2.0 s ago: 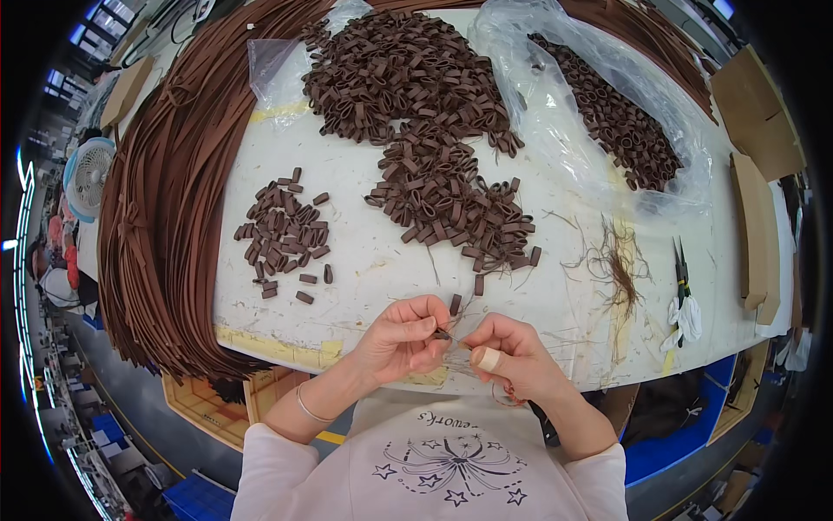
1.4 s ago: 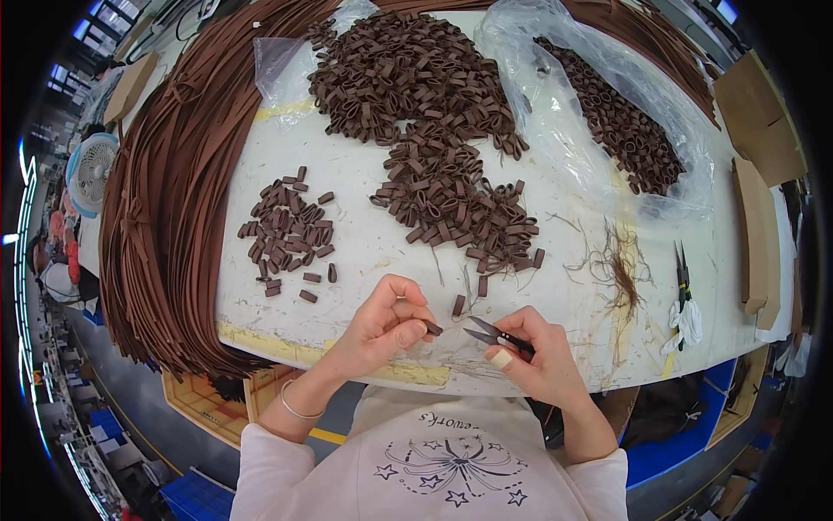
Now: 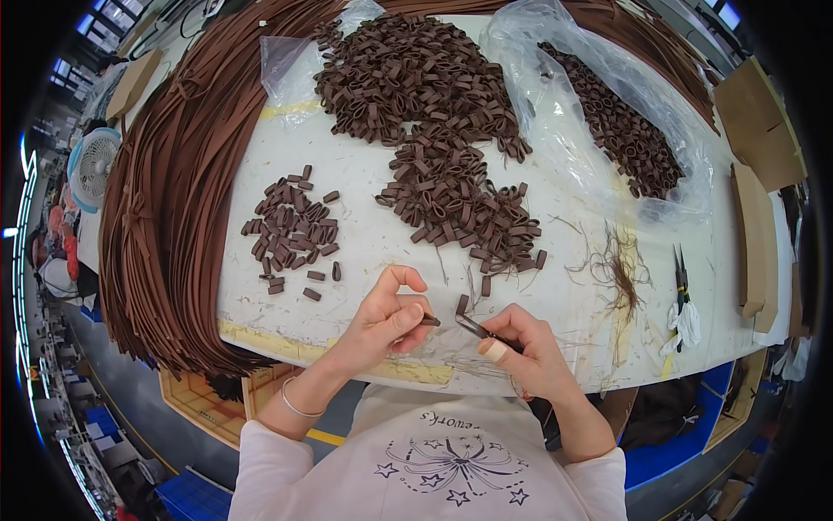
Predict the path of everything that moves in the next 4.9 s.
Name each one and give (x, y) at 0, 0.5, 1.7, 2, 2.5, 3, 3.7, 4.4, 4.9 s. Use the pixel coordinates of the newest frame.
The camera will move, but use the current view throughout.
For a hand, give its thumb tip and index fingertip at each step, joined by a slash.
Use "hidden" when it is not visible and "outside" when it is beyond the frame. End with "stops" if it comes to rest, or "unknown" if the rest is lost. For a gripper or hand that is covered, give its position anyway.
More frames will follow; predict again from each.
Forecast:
thread snips: (489, 335) (517, 327) (613, 292) (521, 287) (566, 233) (517, 302) (507, 295) (530, 290) (517, 310)
small brown fabric loop: (462, 305) (462, 305) (444, 295) (499, 288) (486, 282) (490, 277) (485, 282) (497, 292) (489, 274)
left hand: (417, 306)/(418, 289) (345, 268)/(342, 266) (443, 310)/(445, 280) (490, 294)/(490, 258) (483, 284)/(486, 277) (481, 278)/(494, 269) (481, 291)/(493, 276) (487, 295)/(500, 288) (476, 276)/(499, 269)
right hand: (483, 346)/(489, 338) (506, 339)/(513, 305) (591, 309)/(614, 277) (498, 296)/(498, 273) (545, 238)/(543, 239) (509, 314)/(518, 291) (504, 308)/(516, 285) (511, 291)/(519, 295) (511, 324)/(525, 302)

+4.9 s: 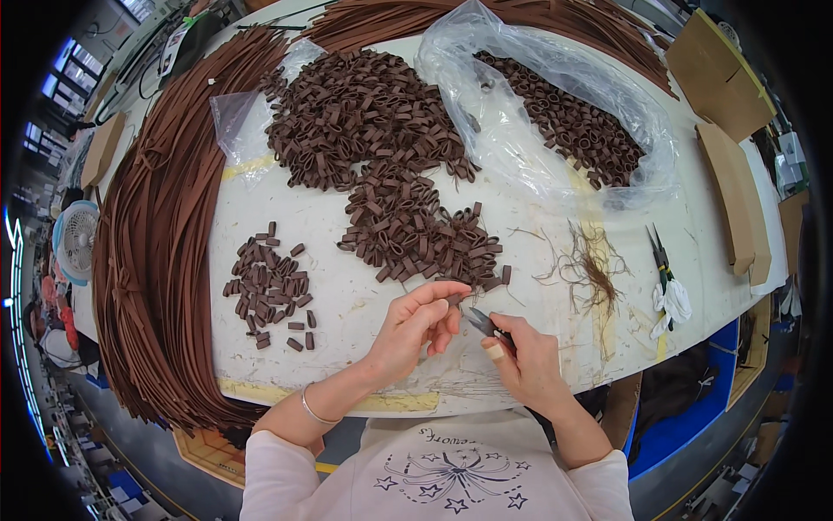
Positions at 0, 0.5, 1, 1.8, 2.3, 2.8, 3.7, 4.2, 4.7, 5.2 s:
thread snips: (489, 328) (481, 321) (486, 321) (482, 323) (496, 338) (490, 338) (470, 338) (500, 324) (527, 310) (490, 341)
small brown fabric loop: (454, 300) (458, 305) (458, 305) (460, 309) (458, 318) (458, 324) (398, 317) hidden hidden hidden
small brown fabric loop: (455, 309) (455, 309) (455, 309) (455, 309) (455, 309) (455, 309) (455, 309) (455, 309) (456, 323) (456, 337)
left hand: (442, 304)/(465, 292) (444, 311)/(469, 298) (444, 309)/(468, 298) (450, 314)/(471, 302) (448, 324)/(470, 307) (450, 331)/(469, 312) (380, 318)/(403, 309) (440, 313)/(432, 305) (467, 308)/(454, 298) (453, 340)/(454, 332)
right hand: (485, 343)/(496, 319) (482, 336)/(490, 311) (486, 336)/(495, 310) (483, 337)/(491, 315) (491, 349)/(498, 328) (486, 348)/(495, 324) (482, 352)/(485, 327) (513, 336)/(518, 314) (522, 324)/(529, 300) (479, 353)/(478, 322)

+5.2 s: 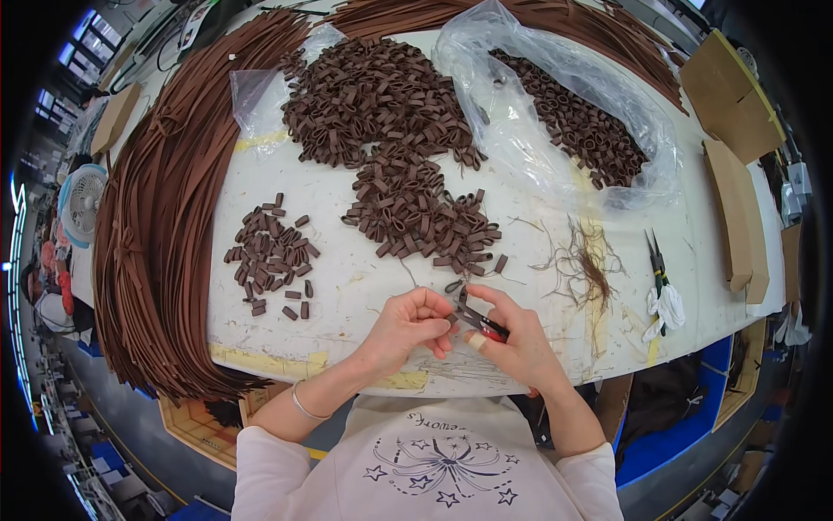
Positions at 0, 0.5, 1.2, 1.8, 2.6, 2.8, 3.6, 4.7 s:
thread snips: (484, 324) (467, 294) (469, 340) (480, 337) (474, 344) (476, 336) (506, 316) (495, 268)
small brown fabric loop: (450, 318) (449, 310) (443, 329) (443, 329) (445, 334) (426, 325) hidden hidden
left hand: (447, 321)/(449, 313) (442, 318)/(458, 310) (443, 339)/(456, 324) (439, 336)/(450, 315) (430, 336)/(443, 302) (413, 330)/(420, 301) (438, 298)/(435, 293) (437, 312)/(443, 295)
right hand: (472, 335)/(474, 305) (470, 298)/(472, 282) (471, 353)/(476, 330) (473, 347)/(478, 328) (472, 351)/(470, 348) (480, 346)/(479, 342) (488, 327)/(496, 304) (478, 275)/(483, 271)

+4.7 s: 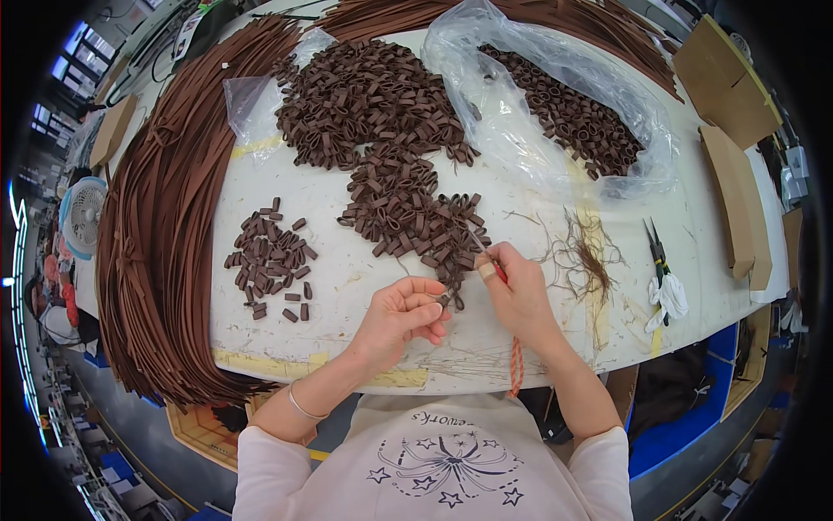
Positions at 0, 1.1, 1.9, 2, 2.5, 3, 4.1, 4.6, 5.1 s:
thread snips: (492, 263) (472, 265) (468, 335) (465, 333) (457, 327) (463, 334) (508, 310) (477, 337) (458, 338)
small brown fabric loop: (442, 301) (446, 320) (441, 323) (440, 325) (437, 325) (436, 322) (290, 306) stops
small brown fabric loop: hidden hidden (455, 310) (455, 310) (455, 310) (455, 310) (455, 310) (427, 320) (424, 329)
left hand: (435, 309)/(441, 292) (438, 320)/(452, 310) (432, 330)/(444, 315) (431, 331)/(444, 316) (430, 330)/(442, 311) (428, 327)/(434, 295) (436, 316)/(424, 306) (425, 322)/(428, 316) (423, 336)/(431, 322)
right hand: (475, 270)/(480, 266) (469, 280)/(480, 270) (464, 349)/(475, 328) (463, 347)/(473, 326) (460, 340)/(470, 319) (464, 335)/(466, 342) (498, 316)/(515, 306) (469, 349)/(484, 334) (454, 349)/(469, 338)

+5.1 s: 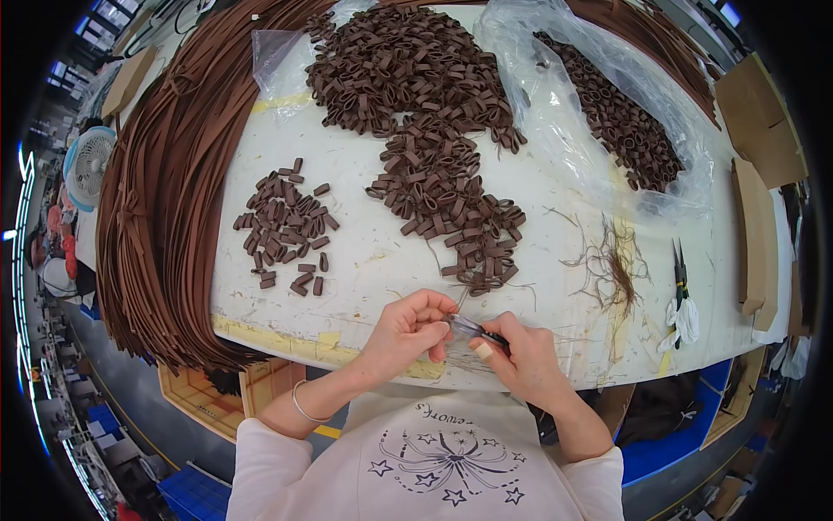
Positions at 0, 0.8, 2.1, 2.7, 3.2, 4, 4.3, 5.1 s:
thread snips: (480, 332) (487, 332) (476, 328) (489, 314) (462, 322) (470, 334) (466, 335) (517, 273)
small brown fabric loop: (446, 319) (444, 313) (438, 308) (425, 302) (428, 311) (434, 324) (435, 325) hidden
left hand: (443, 326)/(453, 311) (440, 322)/(448, 295) (429, 307)/(432, 279) (411, 295)/(424, 275) (416, 310)/(431, 289) (419, 314)/(421, 291) (422, 319)/(423, 294) (450, 273)/(459, 262)
right hand: (474, 343)/(491, 333) (480, 342)/(496, 335) (470, 343)/(488, 326) (481, 328)/(498, 315) (458, 338)/(474, 314) (473, 339)/(471, 340) (472, 338)/(470, 342) (513, 284)/(536, 281)

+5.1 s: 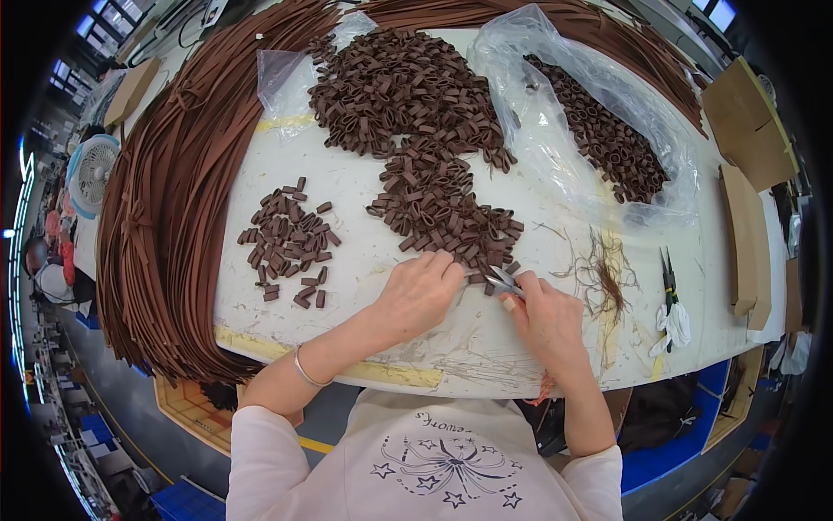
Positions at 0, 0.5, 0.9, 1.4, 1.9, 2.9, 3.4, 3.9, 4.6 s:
thread snips: (509, 285) (479, 336) (473, 334) (463, 332) (469, 333) (478, 335) (472, 333) (599, 297) (466, 329)
small brown fabric loop: hidden (432, 315) (434, 326) (433, 332) (434, 322) (424, 322) (441, 331) (443, 328) (433, 325)
left hand: (445, 288)/(453, 276) (424, 310)/(437, 302) (423, 321)/(441, 312) (423, 322)/(440, 316) (427, 317)/(438, 303) (410, 323)/(411, 298) (429, 330)/(425, 303) (431, 332)/(423, 305) (425, 311)/(424, 304)
right hand: (505, 296)/(527, 292) (472, 348)/(485, 337) (466, 345)/(480, 336) (462, 344)/(476, 334) (472, 341)/(477, 339) (476, 348)/(485, 338) (452, 342)/(455, 326) (588, 299)/(592, 279) (467, 346)/(472, 317)

